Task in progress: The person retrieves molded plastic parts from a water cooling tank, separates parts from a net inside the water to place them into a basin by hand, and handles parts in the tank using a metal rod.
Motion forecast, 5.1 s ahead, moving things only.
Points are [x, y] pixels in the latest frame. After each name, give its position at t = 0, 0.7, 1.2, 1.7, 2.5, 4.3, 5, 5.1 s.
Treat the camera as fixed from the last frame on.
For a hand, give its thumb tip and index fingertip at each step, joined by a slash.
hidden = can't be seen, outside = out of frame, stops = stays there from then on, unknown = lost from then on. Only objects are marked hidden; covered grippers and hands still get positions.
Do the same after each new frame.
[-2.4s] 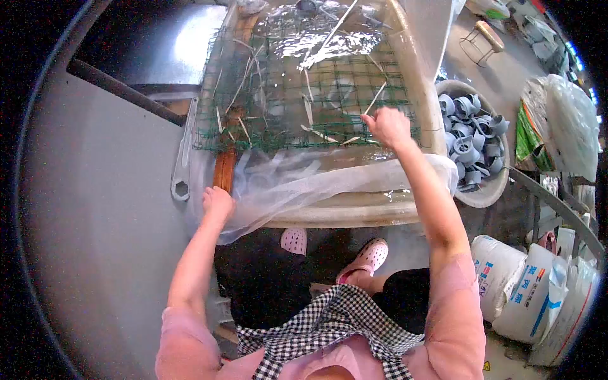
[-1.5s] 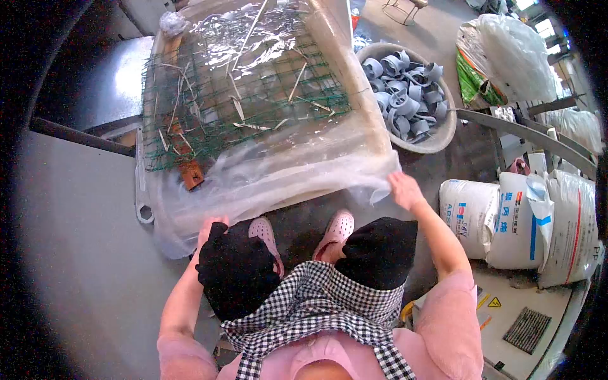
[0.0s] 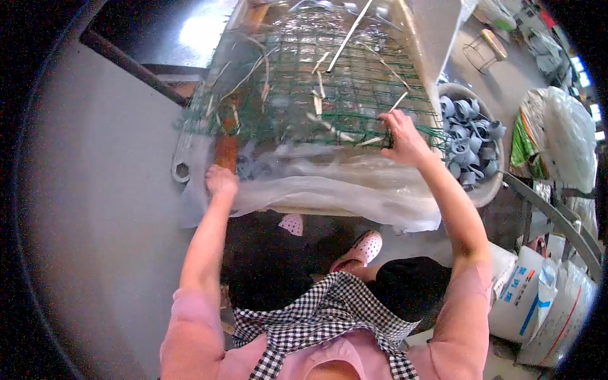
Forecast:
green wire mesh: [313, 90] [320, 120] [315, 116] [326, 122] [335, 20] stops
left hand: [231, 176]/[218, 172] [235, 184]/[220, 183] [235, 181]/[221, 174] [235, 185]/[232, 174] [230, 191]/[231, 169] [502, 90]/[496, 92] outside outside
right hand: [386, 151]/[383, 117] [368, 193]/[361, 163] [370, 186]/[363, 164] [400, 177]/[411, 152] [405, 173]/[419, 151] [595, 157]/[594, 147] [556, 70]/[554, 72] [547, 58]/[545, 59]

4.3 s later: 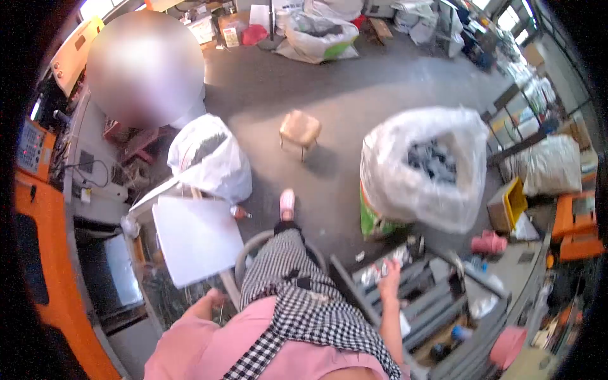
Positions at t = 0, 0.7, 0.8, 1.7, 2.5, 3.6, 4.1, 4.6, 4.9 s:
long metal rod: [189, 242] [189, 242] [189, 242] [189, 242] [189, 242] [193, 240] [192, 234] [176, 233] [165, 230]
left hand: [226, 300]/[226, 300] [208, 185]/[209, 189] [206, 181]/[208, 184] [196, 136]/[198, 141] [147, 152]/[150, 156] [188, 205]/[196, 214] [183, 204]/[184, 210] [168, 203]/[170, 201] [163, 193]/[166, 195]
right hand: [384, 276]/[384, 261] [355, 133]/[356, 133] [342, 120]/[342, 121] [151, 81]/[148, 84] [116, 152]/[116, 157] [175, 221]/[178, 231] [180, 209]/[182, 222] [180, 220]/[180, 229] [176, 221]/[177, 228]

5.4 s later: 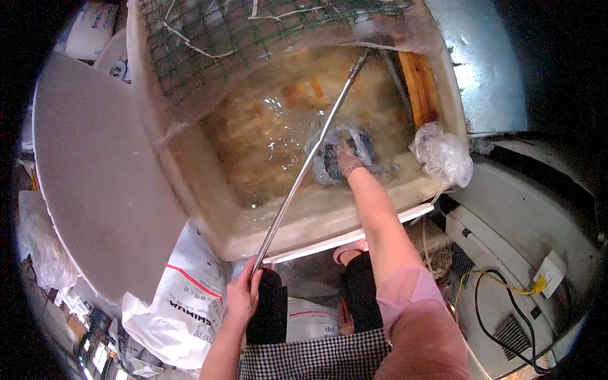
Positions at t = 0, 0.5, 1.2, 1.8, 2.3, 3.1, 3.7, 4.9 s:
long metal rod: [312, 155] [297, 120] [259, 141] [290, 96] [272, 97] [280, 83] [303, 69] [260, 125]
bunch of gray plastic parts: [340, 154] [340, 150] [338, 150] [330, 152] [329, 147] [332, 147] stops
left hand: [258, 274]/[254, 260] [273, 207]/[266, 193] [250, 247]/[243, 236] [285, 131]/[279, 121] [273, 127]/[264, 120] [282, 105]/[277, 102] [305, 80]/[299, 76] [252, 203]/[243, 189]
right hand: [337, 155]/[337, 140] [339, 154]/[339, 139] [335, 154]/[334, 137] [327, 162]/[333, 139] [322, 158]/[335, 136] [330, 157]/[341, 135] [339, 143]/[341, 135] [329, 149]/[333, 138]

